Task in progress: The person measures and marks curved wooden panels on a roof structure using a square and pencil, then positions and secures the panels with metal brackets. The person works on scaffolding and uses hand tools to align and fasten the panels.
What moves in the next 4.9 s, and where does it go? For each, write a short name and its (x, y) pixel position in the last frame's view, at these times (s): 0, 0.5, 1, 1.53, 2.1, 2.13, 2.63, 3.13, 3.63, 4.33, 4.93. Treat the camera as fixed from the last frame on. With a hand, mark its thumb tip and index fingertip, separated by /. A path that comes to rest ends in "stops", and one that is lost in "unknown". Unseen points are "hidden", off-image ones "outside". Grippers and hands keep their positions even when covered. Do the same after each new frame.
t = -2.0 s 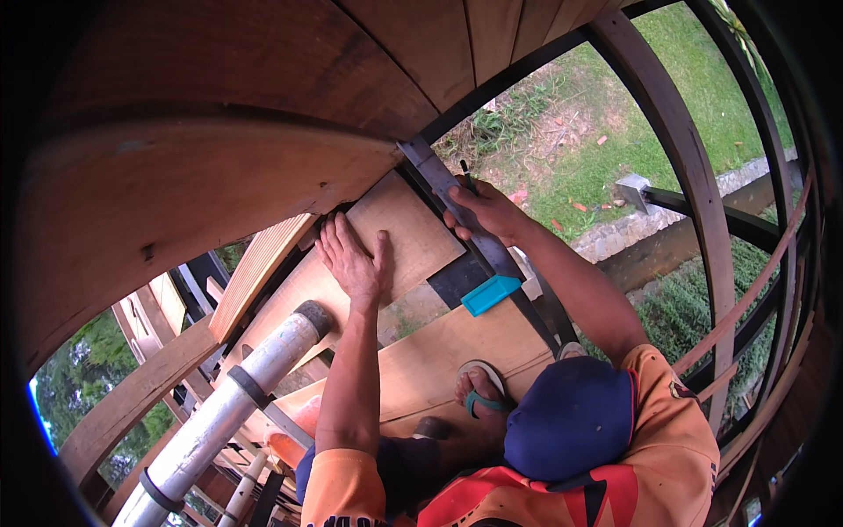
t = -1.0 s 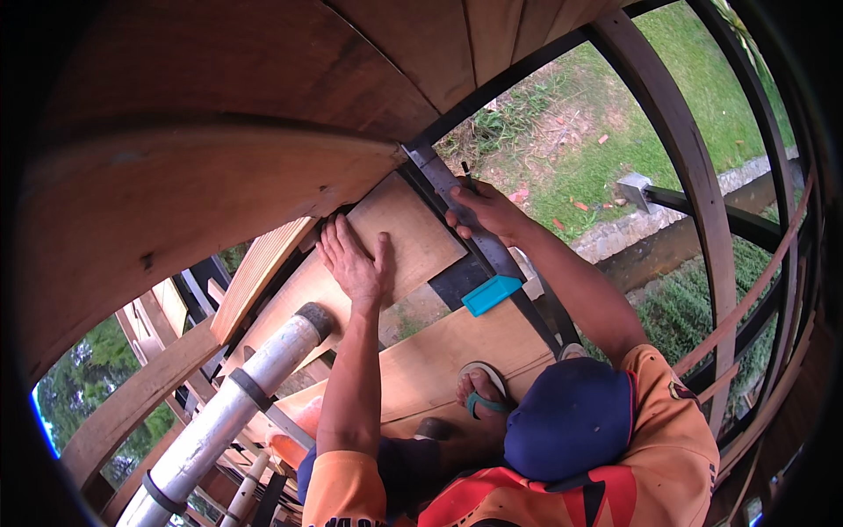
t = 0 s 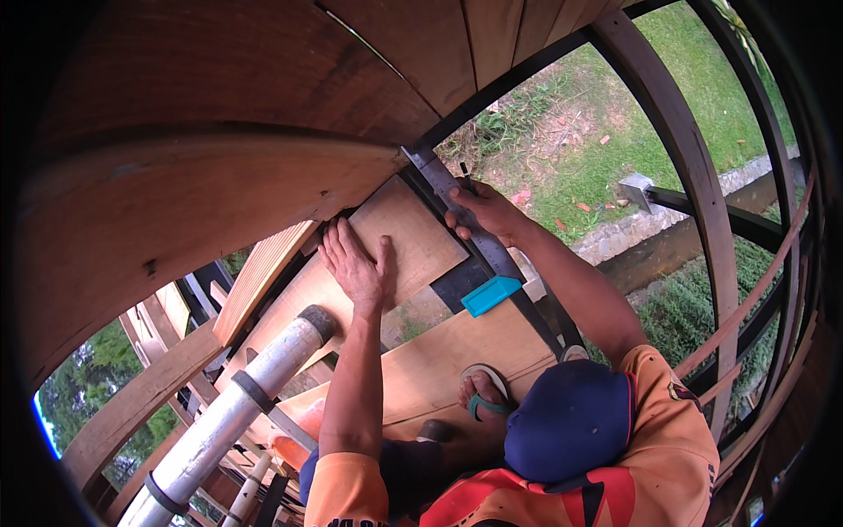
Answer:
steel try square with teal handle: (472, 227) (488, 238) (511, 285) (435, 334) (492, 331) (489, 329) (487, 335) (478, 314) (450, 317) stops
black pencil: (466, 175) (487, 205) (511, 241) (411, 306) (475, 299) (473, 301) (478, 307) (474, 289) (440, 291) stops
left hand: (386, 238)/(341, 219) (385, 237)/(342, 220) (355, 288)/(330, 262) outside outside outside outside outside outside outside outside
right hand: (451, 190)/(447, 198) (468, 201)/(461, 208) (490, 256)/(485, 262) (403, 337)/(412, 337) (460, 319)/(464, 328) (460, 319)/(464, 328) (463, 324)/(467, 331) (461, 304)/(466, 310) (429, 305)/(436, 310) stops

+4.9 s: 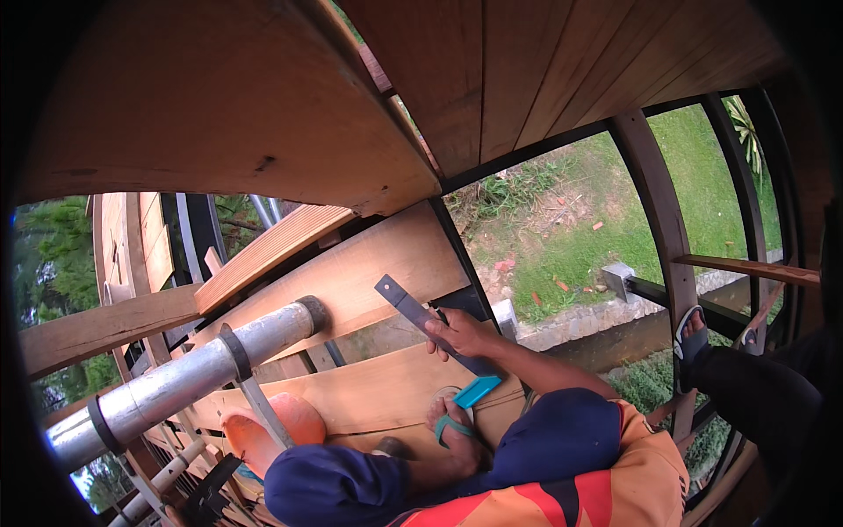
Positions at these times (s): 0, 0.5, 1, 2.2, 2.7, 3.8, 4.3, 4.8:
steel try square with teal handle: (443, 336) (448, 329) (420, 309) hidden (157, 485) hidden hidden hidden
black pencil: (439, 315) (454, 307) (410, 278) (87, 468) (162, 484) hidden hidden hidden
left hand: (169, 507)/(166, 508) (182, 516)/(179, 519) (207, 526)/(187, 521) (198, 515)/(169, 502) outside/(148, 511) unknown
right hand: (427, 322)/(427, 331) (438, 315)/(439, 322) (397, 297)/(411, 304) unknown

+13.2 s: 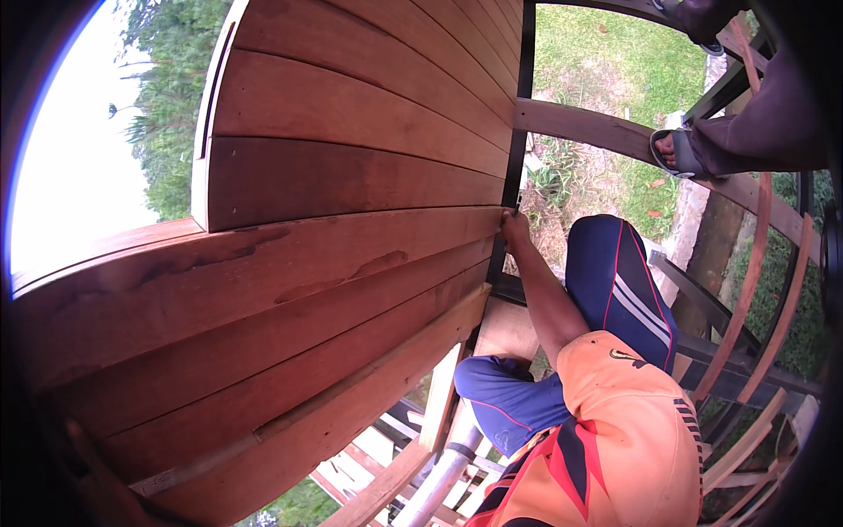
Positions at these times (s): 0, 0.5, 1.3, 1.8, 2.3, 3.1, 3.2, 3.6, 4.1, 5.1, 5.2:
steel try square with teal handle: hidden hidden outside (138, 511) (141, 511) (151, 504) (147, 499) (149, 503) (149, 503) (158, 476) (158, 476)
black pencil: (516, 206) (517, 206) hidden hidden hidden hidden hidden hidden hidden (335, 193) (333, 197)
long narrow wooden plank: (250, 270) (250, 271) (74, 294) (55, 272) (47, 264) (48, 227) (47, 215) (43, 240) (42, 239) hidden hidden
right hand: (504, 209)/(498, 208) (504, 210)/(497, 209) (527, 208)/(519, 204) (521, 204)/(514, 205) (511, 197)/(506, 202) (505, 216)/(513, 203) (508, 219)/(515, 203) (512, 203)/(511, 204) (518, 199)/(514, 200) (329, 251)/(310, 172) (328, 253)/(311, 177)

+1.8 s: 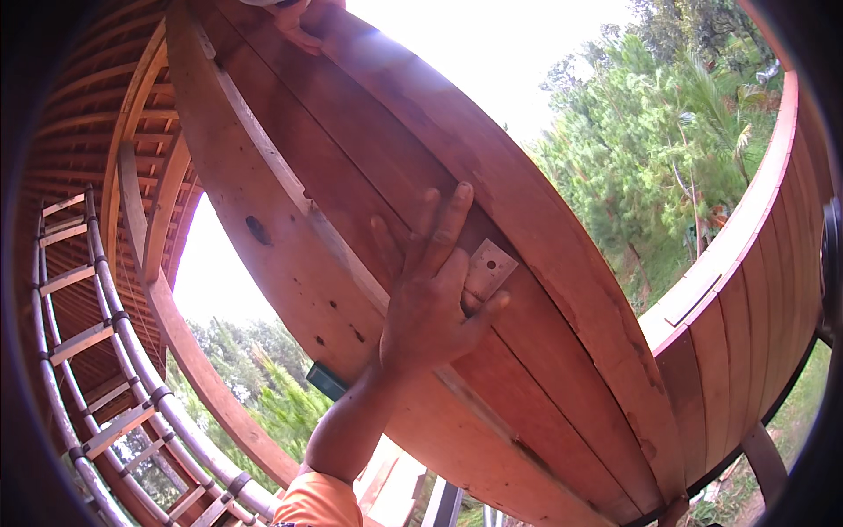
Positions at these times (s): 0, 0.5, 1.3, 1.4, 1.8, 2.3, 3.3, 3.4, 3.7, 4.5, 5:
steel try square with teal handle: (419, 329) (421, 333) (423, 341) (428, 337) (424, 339) (425, 339) (438, 344) (436, 343) (448, 383) (773, 184) hidden
black pencil: hidden hidden hidden hidden hidden hidden (679, 383) (675, 383) (686, 421) (796, 323) hidden
long narrow wooden plank: (514, 198) (519, 189) (532, 175) (538, 169) (530, 177) (531, 176) (453, 169) (453, 173) (538, 152) hidden hidden
left hand: (498, 294)/(462, 290) (501, 295)/(464, 289) (503, 294)/(471, 290) (504, 293)/(472, 289) (501, 295)/(470, 286) (502, 293)/(469, 287) (532, 282)/(510, 223) (532, 283)/(510, 225) (439, 251)/(468, 244) (291, 505)/(309, 429) outside/(228, 520)
right hand: (685, 497)/(681, 494) (687, 486)/(680, 487) (669, 495)/(681, 493) (667, 499)/(682, 494) (684, 490)/(681, 491) (689, 490)/(686, 490) (644, 402)/(683, 364) (641, 401)/(679, 365) (640, 429)/(693, 383) (750, 304)/(749, 280) unknown

